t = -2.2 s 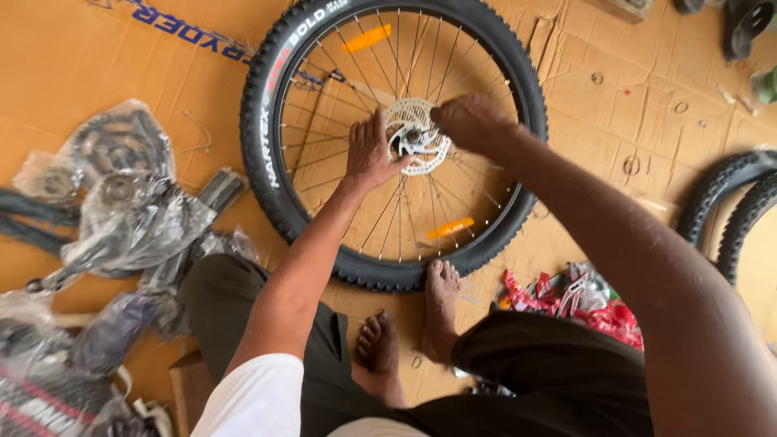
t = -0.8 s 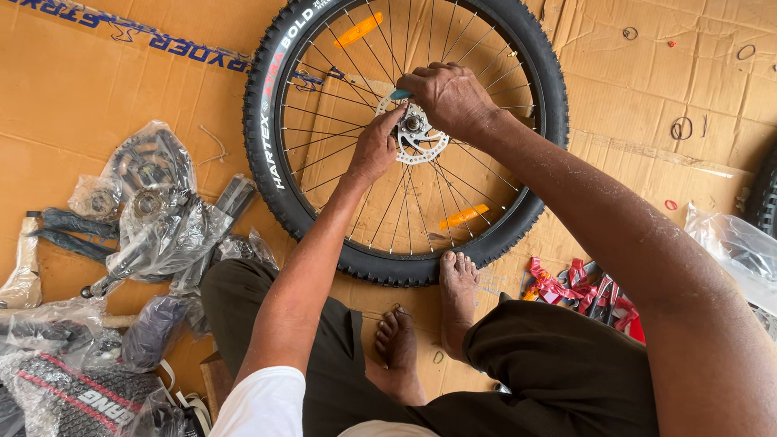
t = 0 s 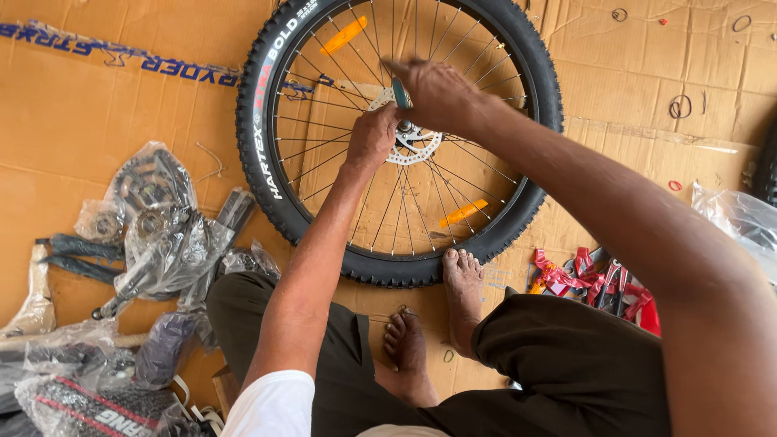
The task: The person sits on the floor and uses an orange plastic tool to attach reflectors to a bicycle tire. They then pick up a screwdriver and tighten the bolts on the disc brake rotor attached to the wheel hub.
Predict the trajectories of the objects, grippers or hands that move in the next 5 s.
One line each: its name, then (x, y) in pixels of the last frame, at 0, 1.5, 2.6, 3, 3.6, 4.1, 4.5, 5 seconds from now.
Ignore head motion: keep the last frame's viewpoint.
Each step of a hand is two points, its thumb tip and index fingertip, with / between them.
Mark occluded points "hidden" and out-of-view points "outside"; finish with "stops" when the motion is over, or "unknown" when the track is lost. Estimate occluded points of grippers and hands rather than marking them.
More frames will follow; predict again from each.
teal-handled screwdriver: (399, 93) (398, 102) (393, 99) (390, 100) (403, 101) (407, 119) (405, 101) (390, 99)
left hand: (403, 112)/(398, 114) (400, 120)/(400, 119) (403, 120)/(405, 122) (401, 119)/(404, 122) (401, 118)/(407, 117) (407, 122)/(414, 123) (406, 124)/(417, 123) (407, 115)/(406, 100)
right hand: (402, 106)/(395, 65) (408, 110)/(402, 86) (411, 105)/(409, 86) (393, 110)/(403, 81) (399, 116)/(395, 89) (409, 127)/(423, 101) (393, 114)/(399, 95) (375, 116)/(369, 112)

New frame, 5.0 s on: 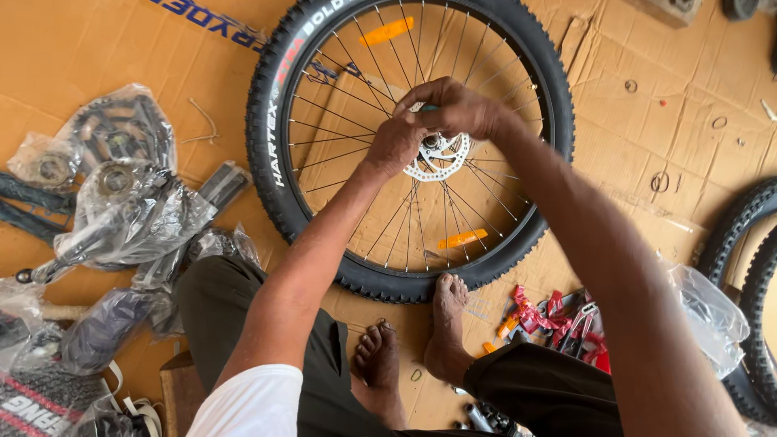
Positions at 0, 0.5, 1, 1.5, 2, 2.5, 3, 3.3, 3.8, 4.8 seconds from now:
teal-handled screwdriver: (427, 109) (453, 134) (458, 121) (457, 123) (451, 135) (459, 139) (476, 124) (482, 125) (490, 158) (464, 141)
left hand: (430, 127)/(433, 111) (423, 133)/(431, 128) (442, 141)/(437, 139) (444, 143)/(432, 143) (446, 146)/(437, 140) (448, 144)/(441, 143) (444, 149)/(446, 142) (450, 144)/(452, 139) (453, 148)/(458, 139) (442, 146)/(440, 143)
right hand: (409, 123)/(401, 117) (476, 104)/(477, 99) (455, 128)/(457, 118) (467, 132)/(461, 121) (465, 146)/(449, 141) (464, 143)/(464, 128) (470, 139)/(480, 95) (477, 131)/(484, 109) (462, 183)/(463, 139) (448, 167)/(449, 125)

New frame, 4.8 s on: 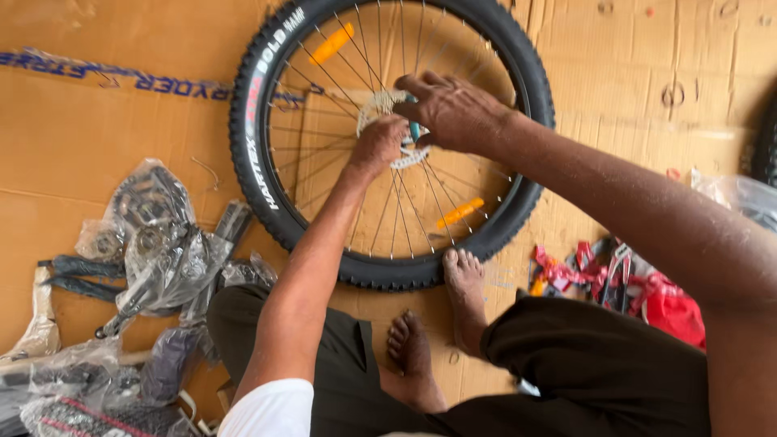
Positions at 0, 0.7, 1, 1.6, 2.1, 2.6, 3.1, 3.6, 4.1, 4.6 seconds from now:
bicycle wheel with black tire and disc rotor: (395, 130) (395, 130) (395, 130) (395, 130) (395, 130) (395, 130) (381, 147) (391, 150) stops
teal-handled screwdriver: (413, 118) (413, 125) (417, 129) (404, 118) (414, 113) (409, 126) (420, 136) (431, 141) (429, 141) (488, 110)
left hand: (413, 132)/(412, 130) (409, 130)/(408, 137) (409, 135)/(407, 136) (410, 132)/(418, 132) (412, 135)/(422, 128) (331, 181)/(306, 156) (302, 189)/(266, 176) (294, 193)/(276, 196) (296, 195)/(274, 191) (302, 195)/(278, 195)
right hand: (408, 146)/(394, 108) (411, 141)/(397, 114) (407, 140)/(392, 103) (405, 133)/(408, 93) (418, 139)/(401, 106) (433, 145)/(427, 140) (442, 139)/(425, 134) (446, 141)/(440, 138) (434, 143)/(437, 142) (469, 114)/(478, 124)

